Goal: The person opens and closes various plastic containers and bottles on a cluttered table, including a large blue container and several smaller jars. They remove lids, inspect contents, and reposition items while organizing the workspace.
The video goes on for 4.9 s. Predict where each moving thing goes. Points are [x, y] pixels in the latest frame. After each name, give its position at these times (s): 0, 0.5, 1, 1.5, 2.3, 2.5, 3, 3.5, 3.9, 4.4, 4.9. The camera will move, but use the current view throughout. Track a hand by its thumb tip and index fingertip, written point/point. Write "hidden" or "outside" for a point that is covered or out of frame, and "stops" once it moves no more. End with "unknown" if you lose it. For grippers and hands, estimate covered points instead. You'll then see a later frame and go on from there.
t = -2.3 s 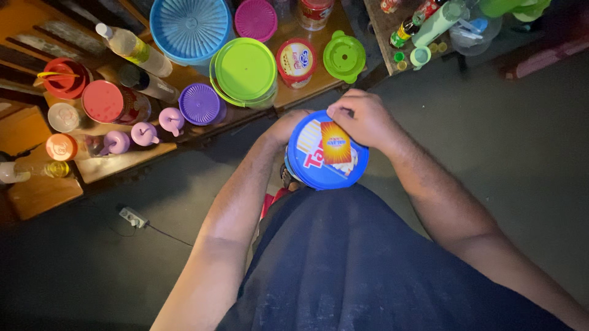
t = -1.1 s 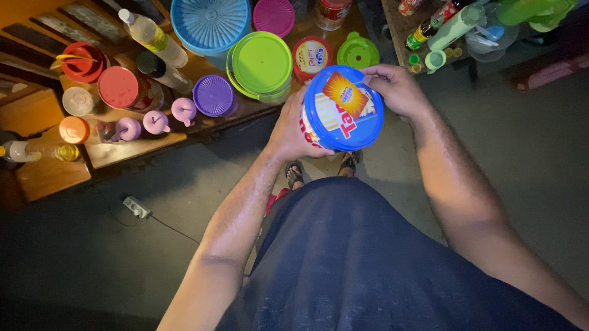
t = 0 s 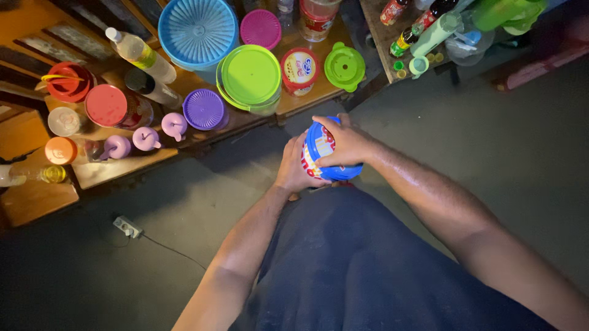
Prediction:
blue Tango wafer tub: [324, 161] [331, 168] [320, 173] [316, 166] [322, 162] [324, 157] [315, 136] [318, 118] [341, 74] [338, 41] [340, 49]
blue Tango tub lid: [337, 147] [347, 153] [341, 155] [336, 145] [330, 116] [357, 105] [403, 168] [404, 167] [386, 134] [367, 140] [367, 136]
left hand: [328, 182]/[307, 131] [330, 187]/[319, 135] [318, 144]/[333, 157] [316, 137]/[330, 150] [309, 139]/[313, 146] [301, 139]/[295, 144] [291, 128]/[290, 126] [291, 116]/[293, 117] [317, 89]/[319, 84] [320, 68]/[318, 62] [326, 73]/[324, 69]
right hand: [322, 168]/[318, 117] [331, 167]/[331, 122] [329, 178]/[325, 126] [328, 168]/[333, 160] [334, 124]/[337, 117] [372, 89]/[374, 85] [406, 151]/[408, 153] [419, 157]/[420, 162] [397, 145]/[396, 149] [380, 151]/[380, 155] [381, 148]/[380, 151]

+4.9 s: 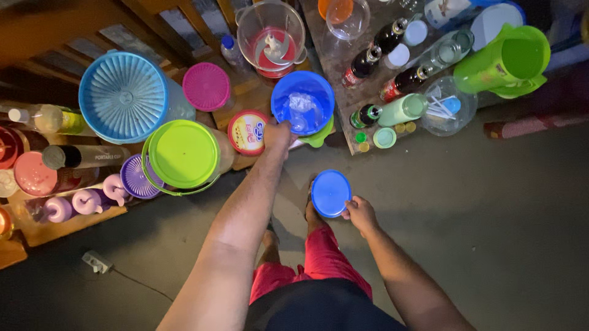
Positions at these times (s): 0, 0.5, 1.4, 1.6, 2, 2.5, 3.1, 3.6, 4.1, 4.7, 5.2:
blue Tango wafer tub: [302, 105] [279, 46] [273, 5] [269, 8] [265, 12] [291, 31] stops
blue Tango tub lid: [330, 193] [334, 194] [322, 149] [320, 127] [320, 124] [318, 116] [327, 107] stops
red snack tub: [249, 140] [249, 140] [249, 140] [249, 140] [249, 140] [249, 140] [249, 140] [270, 144] [287, 202] [275, 247] [271, 236]
red lid with yellow label: [248, 132] [248, 132] [248, 132] [248, 132] [248, 132] [248, 132] [248, 132] [268, 137] [292, 184] [282, 223] [286, 213]
left hand: [289, 122]/[288, 116] [247, 68]/[255, 68] outside/[251, 8] outside/[249, 8] [235, 12]/[252, 30] [271, 152]/[279, 153] [261, 170]/[266, 168] [270, 181]/[252, 165] [305, 202]/[283, 151] [286, 215]/[278, 161] [282, 233]/[273, 172]
right hand: [346, 202]/[345, 204] [350, 203]/[349, 206] [341, 165]/[337, 164] [337, 145]/[335, 145] [332, 141]/[331, 141] [325, 130]/[320, 130] [282, 132]/[284, 130] [298, 135]/[300, 133] [332, 163]/[330, 156] [315, 218]/[312, 207] [330, 182]/[332, 174]

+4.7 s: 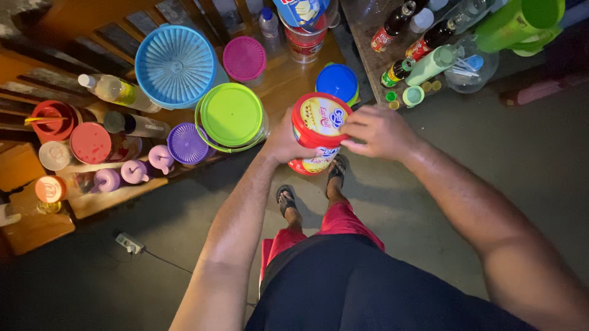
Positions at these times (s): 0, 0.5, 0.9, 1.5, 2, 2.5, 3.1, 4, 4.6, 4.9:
red snack tub: [317, 147] [312, 141] [317, 120] [316, 74] [310, 81] stops
red lid with yellow label: [323, 118] [329, 103] [371, 91] [358, 104] [355, 91] [357, 86] stops
small clear plastic bottle: [269, 27] [269, 27] [269, 27] [269, 27] [269, 27] [269, 27] [285, 35] [318, 50] [341, 55] [348, 47]
small blue bottle cap: [266, 13] [266, 13] [266, 13] [266, 13] [266, 13] [266, 13] [282, 19] [321, 34] [360, 34] [372, 16]
left hand: [317, 155]/[305, 107] [315, 168]/[302, 114] [325, 148]/[300, 104] [334, 93]/[294, 78] [329, 97]/[293, 83] [330, 144]/[310, 134] [301, 113]/[286, 101] [324, 64]/[297, 32] [356, 61]/[339, 27] [364, 56]/[346, 21]
right hand: [345, 144]/[343, 133] [357, 112]/[358, 104] [393, 93]/[396, 87] [378, 114]/[376, 115] [364, 103]/[361, 105] [344, 97]/[344, 98] [282, 15]/outside [314, 41]/[326, 30] [366, 44]/[355, 31] [382, 24]/[373, 8]

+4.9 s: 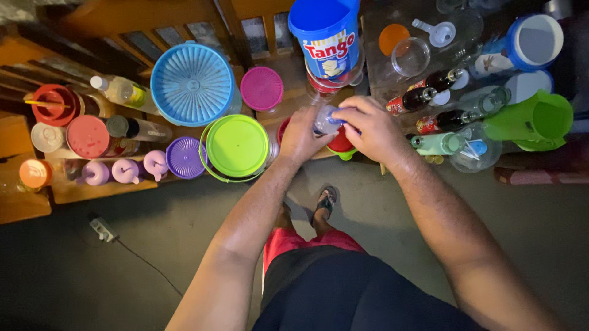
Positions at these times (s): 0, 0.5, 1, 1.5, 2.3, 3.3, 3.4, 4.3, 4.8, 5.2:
small clear plastic bottle: [325, 120] [301, 91] [306, 90] [307, 94] [306, 98] [292, 93] stops
small blue bottle cap: [335, 119] [349, 121] [327, 117] [326, 117] [320, 106] hidden hidden hidden hidden [303, 97]
round pink ribbed lid: [261, 88] [261, 88] [261, 88] [261, 88] [261, 88] [270, 90] [269, 89] [261, 68] [285, 76] [346, 131]
left hand: [334, 137]/[324, 102] [311, 97]/[292, 75] [314, 96]/[298, 76] [313, 98]/[298, 79] [301, 102]/[291, 87] [258, 120]/[250, 106] [257, 120]/[250, 106] [258, 120]/[252, 106] [264, 122]/[259, 108] [276, 134]/[270, 119]
right hand: [346, 125]/[338, 112] [345, 126]/[353, 112] [326, 123]/[327, 110] [326, 124]/[326, 112] [321, 120]/[321, 111] [282, 105]/[280, 100] [281, 106]/[279, 102] [274, 74]/[271, 65] [311, 83]/[307, 70] [364, 153]/[365, 150]

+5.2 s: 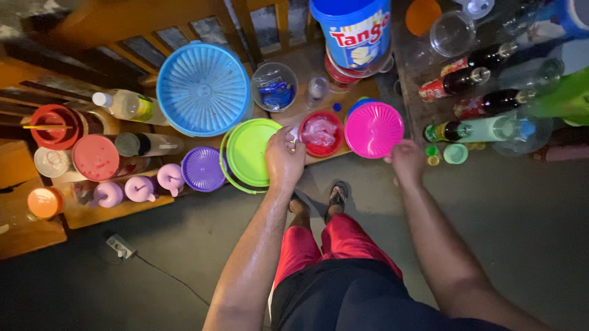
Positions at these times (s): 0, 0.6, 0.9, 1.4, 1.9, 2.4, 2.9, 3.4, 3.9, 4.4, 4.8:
round pink ribbed lid: [374, 130] [345, 111] stops
clear container with lime-green lid and handle: [257, 152] [257, 152] [257, 152] [257, 152] [239, 157] [243, 155] [242, 156] [239, 154] [237, 152] [242, 155] [246, 151]
left hand: [300, 144]/[291, 128] [308, 162]/[300, 147] [304, 166]/[297, 153] [265, 177]/[261, 172] [239, 175]/[231, 174] [240, 174]/[235, 165] [241, 173]/[237, 165] [238, 171]/[238, 162] [235, 169]/[233, 164] [234, 167]/[227, 159] [231, 166]/[229, 156]
right hand: [396, 151]/[395, 147] [357, 126]/[357, 125] [354, 128]/[355, 127] [330, 156]/[329, 151] [281, 164]/[284, 155] [280, 177]/[276, 165] [269, 173]/[263, 164] [267, 175]/[262, 163] [264, 173]/[262, 159] [283, 157]/[292, 150] [288, 151]/[294, 136]

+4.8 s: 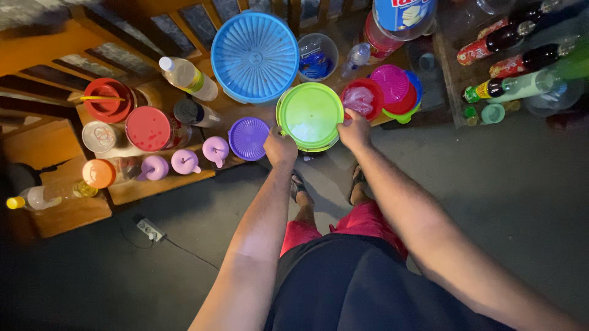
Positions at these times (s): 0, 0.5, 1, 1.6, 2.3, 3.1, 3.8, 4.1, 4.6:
clear container with lime-green lid and handle: [311, 115] [310, 116] [307, 110] [304, 122] [305, 121] [314, 118] [314, 117] [317, 124] [343, 137]
left hand: [285, 136]/[281, 127] [286, 136]/[282, 127] [284, 132]/[281, 123] [278, 131]/[272, 124] [286, 142]/[273, 132] [284, 146]/[283, 141] [308, 150]/[311, 151] [297, 146]/[283, 136] [335, 156]/[327, 141]
right hand: [338, 122]/[345, 107] [310, 90]/[315, 81] [301, 82]/[309, 76] [297, 96]/[295, 91] [332, 114]/[342, 101] [335, 139]/[342, 136] [336, 137]/[343, 133] [340, 140]/[345, 134] [375, 152]/[379, 141]

